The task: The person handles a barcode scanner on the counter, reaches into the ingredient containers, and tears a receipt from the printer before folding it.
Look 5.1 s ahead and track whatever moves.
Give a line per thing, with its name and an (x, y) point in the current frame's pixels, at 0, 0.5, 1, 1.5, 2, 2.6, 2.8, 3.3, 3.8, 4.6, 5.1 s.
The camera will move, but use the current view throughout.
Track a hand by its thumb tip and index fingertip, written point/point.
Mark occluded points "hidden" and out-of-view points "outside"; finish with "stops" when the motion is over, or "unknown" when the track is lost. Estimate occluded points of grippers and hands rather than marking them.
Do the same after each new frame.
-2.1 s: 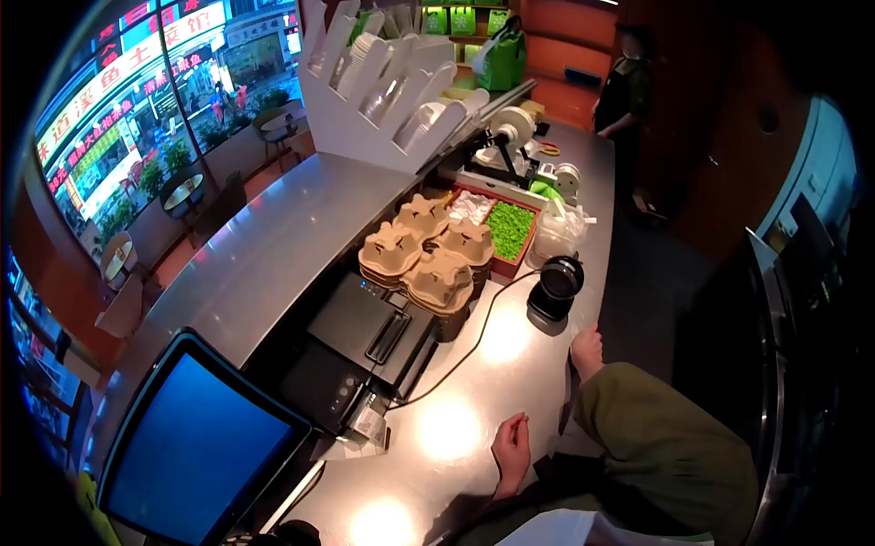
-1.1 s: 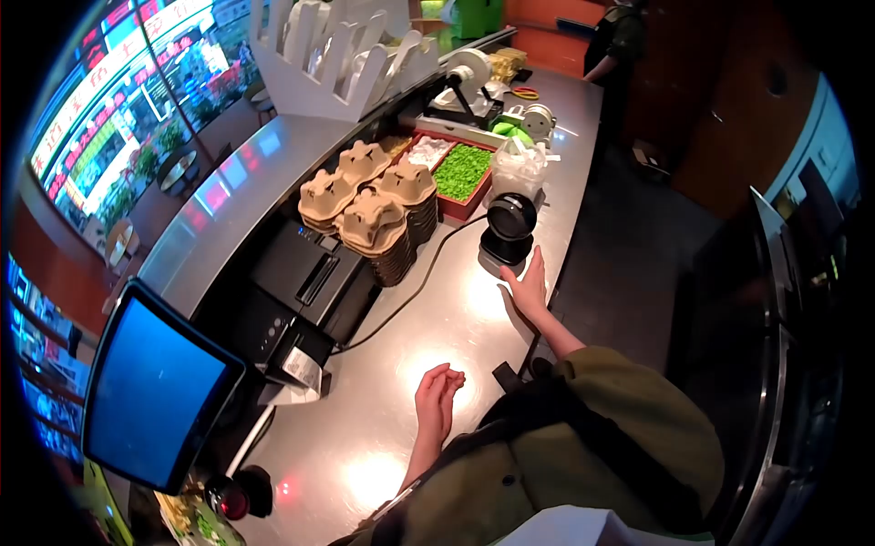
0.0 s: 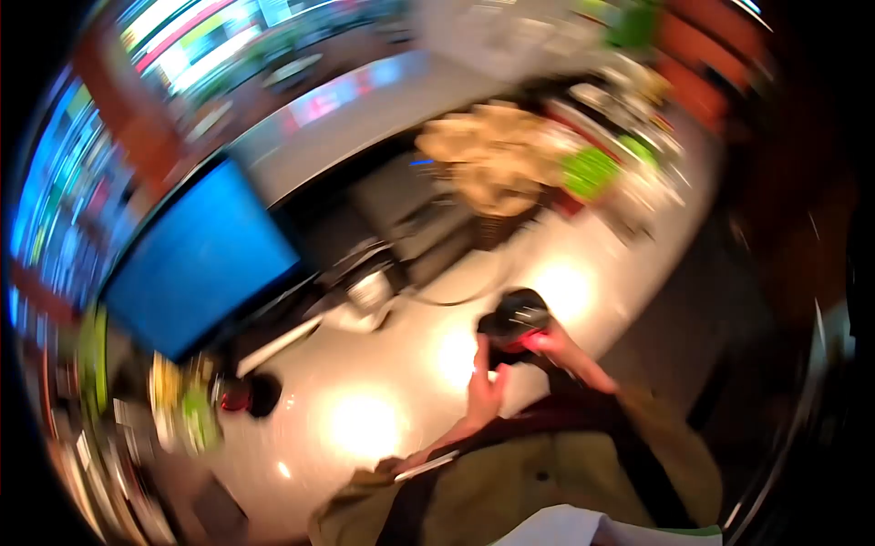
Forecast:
black corded barcode scanner: (515, 324) (553, 321) (617, 272) (548, 261) (547, 266) (546, 267) (546, 268) (545, 266) (546, 265) (527, 247) (526, 250)
left hand: (505, 368)/(484, 339) (479, 334)/(452, 315) (546, 329)/(550, 324) (469, 310)/(464, 299) (518, 311)/(507, 306) (426, 317)/(424, 312) (473, 297)/(461, 292) (448, 316)/(445, 313) (453, 297)/(457, 303) (473, 296)/(451, 276) (469, 290)/(446, 267)
right hand: (527, 343)/(511, 310) (562, 320)/(526, 318) (651, 285)/(605, 250) (557, 258)/(561, 243) (550, 270)/(563, 247) (551, 276)/(560, 250) (551, 275)/(562, 248) (550, 272)/(563, 248) (545, 274)/(562, 246) (522, 250)/(543, 228) (524, 251)/(543, 228)

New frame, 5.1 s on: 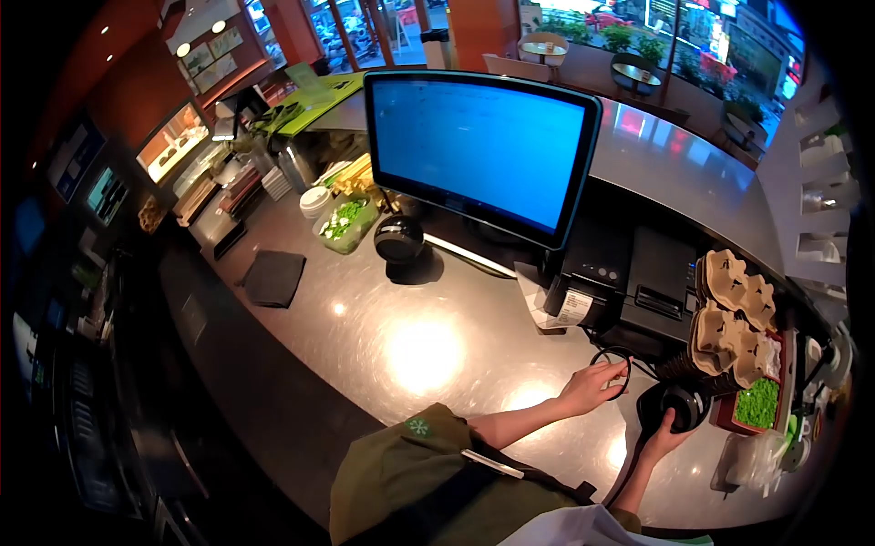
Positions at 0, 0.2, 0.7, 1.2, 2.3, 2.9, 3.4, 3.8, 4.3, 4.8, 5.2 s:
black corded barcode scanner: (673, 407) (674, 408) (674, 409) (667, 403) (646, 392) (648, 385) (626, 383) (619, 388) (627, 382) (648, 385) (644, 390)
left hand: (622, 387)/(631, 356) (621, 396)/(628, 382) (609, 397)/(631, 391) (620, 396)/(640, 363) (621, 392)/(625, 375) (639, 380)/(642, 363) (628, 389)/(646, 374) (631, 394)/(644, 368) (635, 393)/(649, 351) (658, 403)/(668, 361) (622, 427)/(635, 366)
right hand: (674, 408)/(698, 408) (671, 408)/(699, 408) (670, 409)/(697, 405) (654, 407)/(675, 397) (633, 401)/(639, 388) (635, 395)/(678, 373) (616, 389)/(637, 362) (633, 408)/(636, 375) (645, 397)/(641, 377) (653, 400)/(661, 383) (661, 401)/(664, 384)

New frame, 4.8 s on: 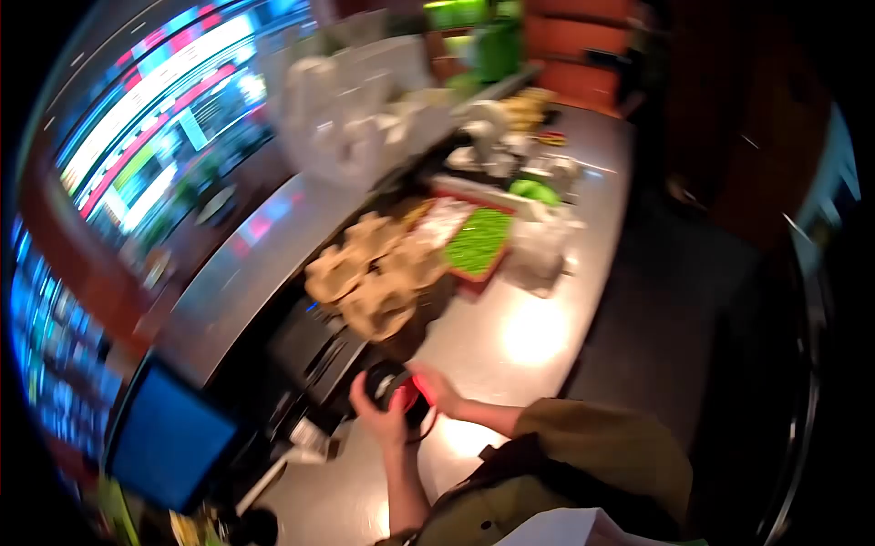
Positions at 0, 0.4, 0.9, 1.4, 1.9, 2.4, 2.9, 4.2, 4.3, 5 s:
left hand: (401, 390)/(365, 372) (428, 417)/(371, 397) (425, 417)/(381, 398) (425, 416)/(380, 398) (424, 416)/(383, 400) (423, 420)/(381, 403) (425, 418)/(382, 397) (406, 419)/(403, 417) (390, 397)/(383, 394) (365, 399)/(369, 398)
right hand: (416, 378)/(405, 365) (411, 378)/(402, 366) (411, 378)/(404, 369) (411, 377)/(404, 367) (412, 377)/(405, 368) (412, 378)/(406, 368) (412, 377)/(405, 368) (427, 361)/(409, 353) (433, 350)/(412, 350) (397, 413)/(410, 350)

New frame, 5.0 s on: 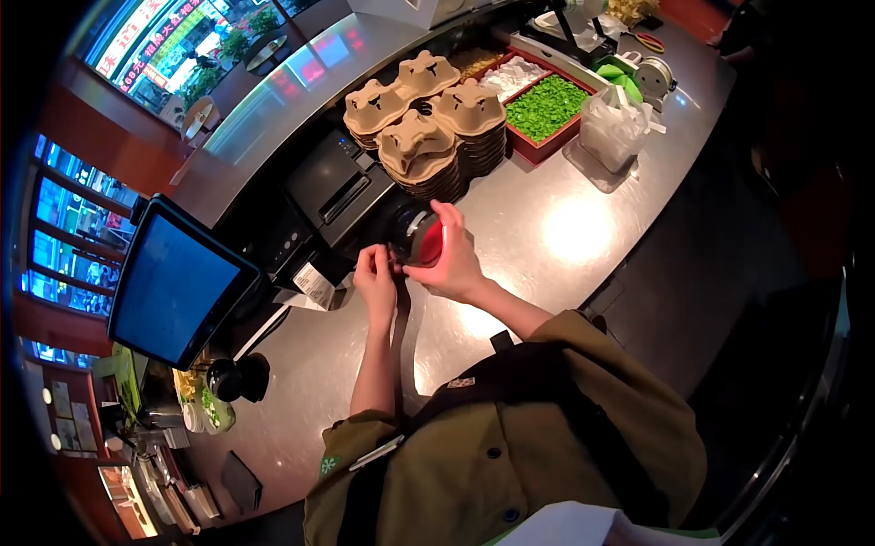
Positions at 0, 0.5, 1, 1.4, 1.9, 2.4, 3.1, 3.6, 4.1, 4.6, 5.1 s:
black corded barcode scanner: (417, 236) (576, 185) (506, 183) stops
left hand: (381, 248)/(385, 248) (430, 293)/(435, 278) (445, 278)/(445, 266) (440, 277)/(442, 270) (443, 274)/(446, 268) (444, 275)/(448, 271) (448, 289)/(436, 266) (431, 288)/(429, 277) (420, 288)/(419, 282) (444, 274)/(441, 269) (445, 273)/(440, 266)
right hand: (410, 271)/(441, 201) (563, 190)/(618, 166) (486, 201)/(536, 158) (540, 239)/(570, 192) (573, 260)/(575, 221) (584, 228)/(582, 201) (591, 207)/(586, 201) (588, 208)/(581, 201) (567, 196)/(560, 194) (551, 184)/(547, 183) (550, 184)/(547, 181)

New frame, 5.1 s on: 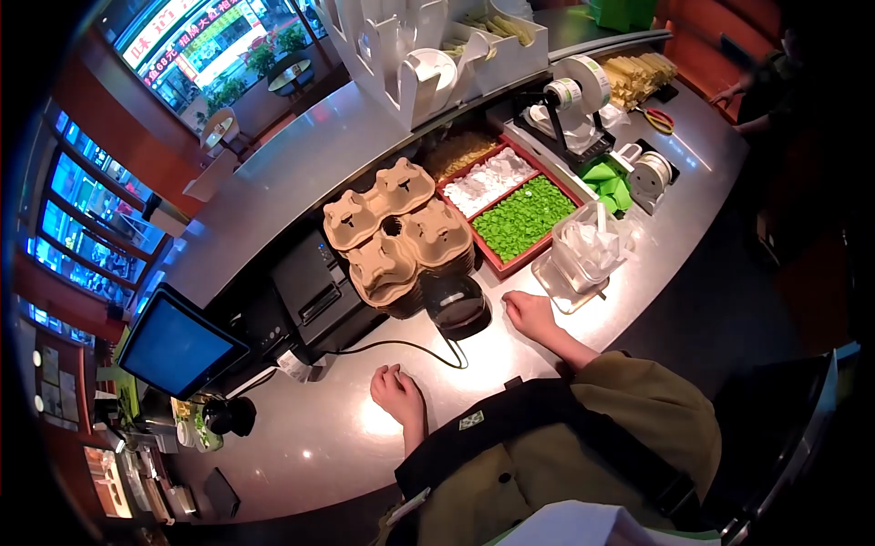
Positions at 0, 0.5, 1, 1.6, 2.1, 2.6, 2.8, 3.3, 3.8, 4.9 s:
right hand: (510, 304)/(507, 301) (510, 299)/(507, 295) (458, 162)/(461, 158) unknown

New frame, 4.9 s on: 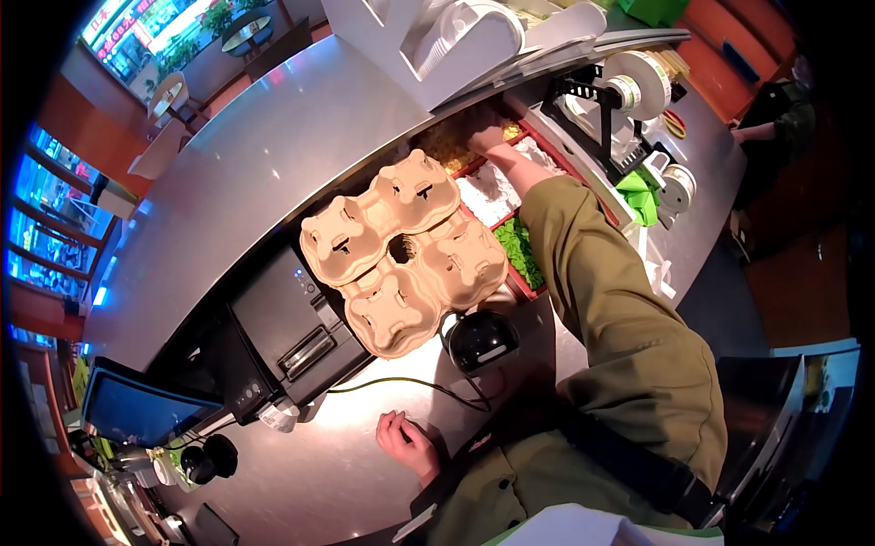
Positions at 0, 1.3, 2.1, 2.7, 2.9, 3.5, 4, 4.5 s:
right hand: (465, 123)/(466, 105) (464, 153)/(467, 135) (557, 229)/(546, 197) unknown

